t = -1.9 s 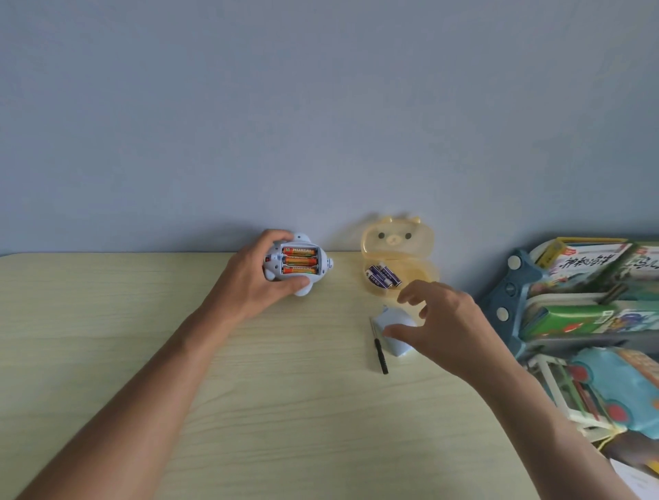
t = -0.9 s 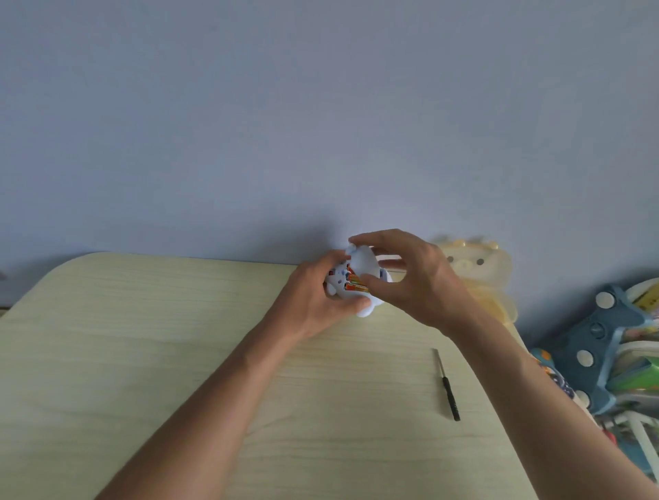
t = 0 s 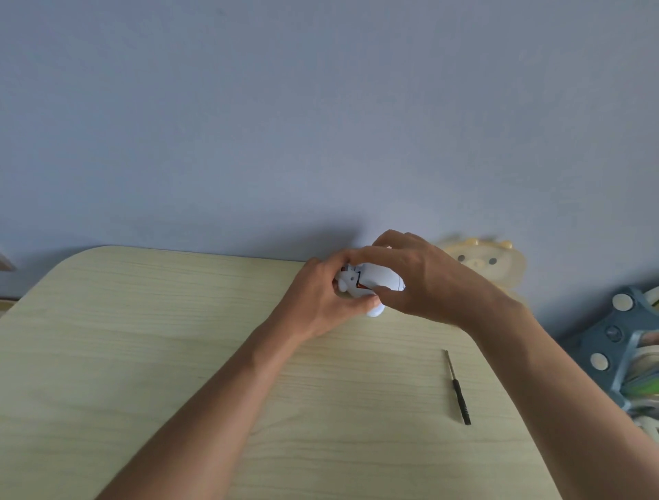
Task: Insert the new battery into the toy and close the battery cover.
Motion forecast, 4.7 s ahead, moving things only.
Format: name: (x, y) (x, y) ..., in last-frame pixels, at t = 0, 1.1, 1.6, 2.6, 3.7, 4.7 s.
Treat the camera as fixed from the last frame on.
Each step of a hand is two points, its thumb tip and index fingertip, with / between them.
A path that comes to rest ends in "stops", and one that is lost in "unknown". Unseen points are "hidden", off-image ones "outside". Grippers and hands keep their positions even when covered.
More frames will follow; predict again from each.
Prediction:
small black screwdriver: (457, 389) (457, 389) (457, 389) (458, 401) (369, 240) (361, 242)
left hand: (376, 298)/(373, 263) (379, 298)/(373, 258) (382, 298)/(376, 254) (378, 300)/(374, 256) (375, 296)/(370, 255) (376, 293)/(359, 277)
right hand: (378, 285)/(350, 263) (376, 285)/(350, 260) (386, 294)/(370, 272) (457, 410)/(435, 394) (375, 224)/(366, 221) (369, 226)/(345, 209)

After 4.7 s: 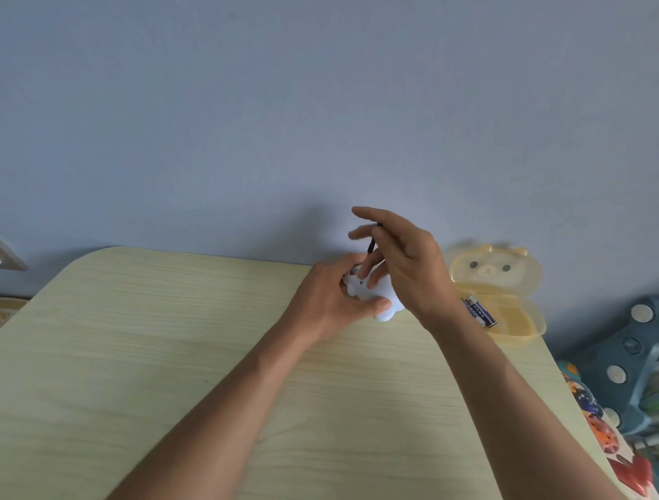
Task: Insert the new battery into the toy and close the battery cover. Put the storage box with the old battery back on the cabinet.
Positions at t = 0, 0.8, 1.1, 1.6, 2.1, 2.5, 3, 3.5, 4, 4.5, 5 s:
light blue battery cover: (382, 288) (386, 287) (385, 286) (385, 287) (384, 287) (384, 288) (388, 283) (390, 283) stops
small black screwdriver: (371, 247) (370, 249) (372, 246) (370, 250) (369, 251) (369, 253) (397, 249) (523, 319) (534, 406) stops
left hand: (385, 300)/(368, 283) (386, 299)/(375, 274) (387, 299)/(381, 262) (385, 299)/(382, 261) (385, 299)/(380, 268) (386, 300)/(377, 271) (385, 303)/(381, 261) (392, 306)/(387, 264) (392, 303)/(382, 261) (511, 337)/(467, 242) (486, 345)/(466, 256)
right hand: (380, 231)/(355, 214) (377, 230)/(359, 226) (375, 239)/(364, 221) (381, 234)/(359, 227) (380, 238)/(364, 237) (380, 243)/(362, 236) (402, 236)/(406, 242) (527, 289)/(517, 294) (522, 378)/(530, 374) (563, 325)/(583, 293) (525, 343)/(551, 271)

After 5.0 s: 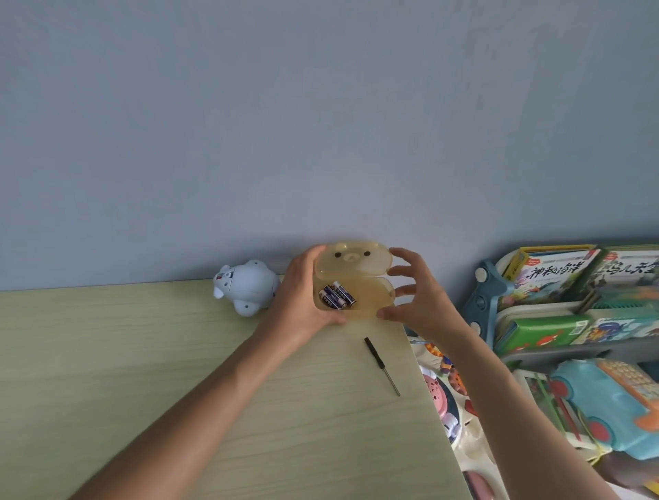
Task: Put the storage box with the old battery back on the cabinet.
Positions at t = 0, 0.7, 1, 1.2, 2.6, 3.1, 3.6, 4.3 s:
small black screwdriver: (382, 366) (382, 366) (382, 366) (382, 366) outside hidden hidden hidden
yellow bear-face storage box: (353, 286) (358, 294) (358, 295) (356, 295) outside hidden hidden hidden
left hand: (347, 324)/(323, 249) (343, 294)/(335, 290) (343, 297)/(335, 285) (348, 295)/(334, 271) outside/(574, 22) unknown
right hand: (377, 316)/(389, 251) (377, 291)/(393, 282) (376, 294)/(393, 283) (376, 311)/(396, 298) outside unknown

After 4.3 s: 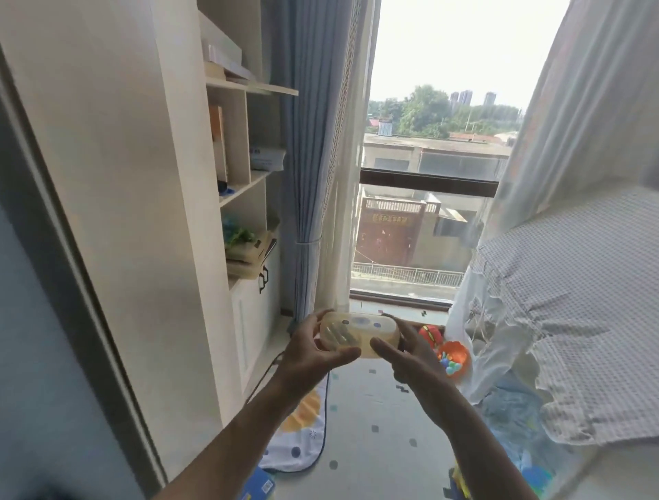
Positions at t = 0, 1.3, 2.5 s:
yellow bear-face storage box: (358, 334) (311, 172) (256, 168)
left hand: (360, 351)/(337, 311) (317, 175)/(298, 169) (265, 172)/(248, 169)
right hand: (370, 340)/(375, 317) (318, 176)/(316, 168) (265, 168)/(250, 164)

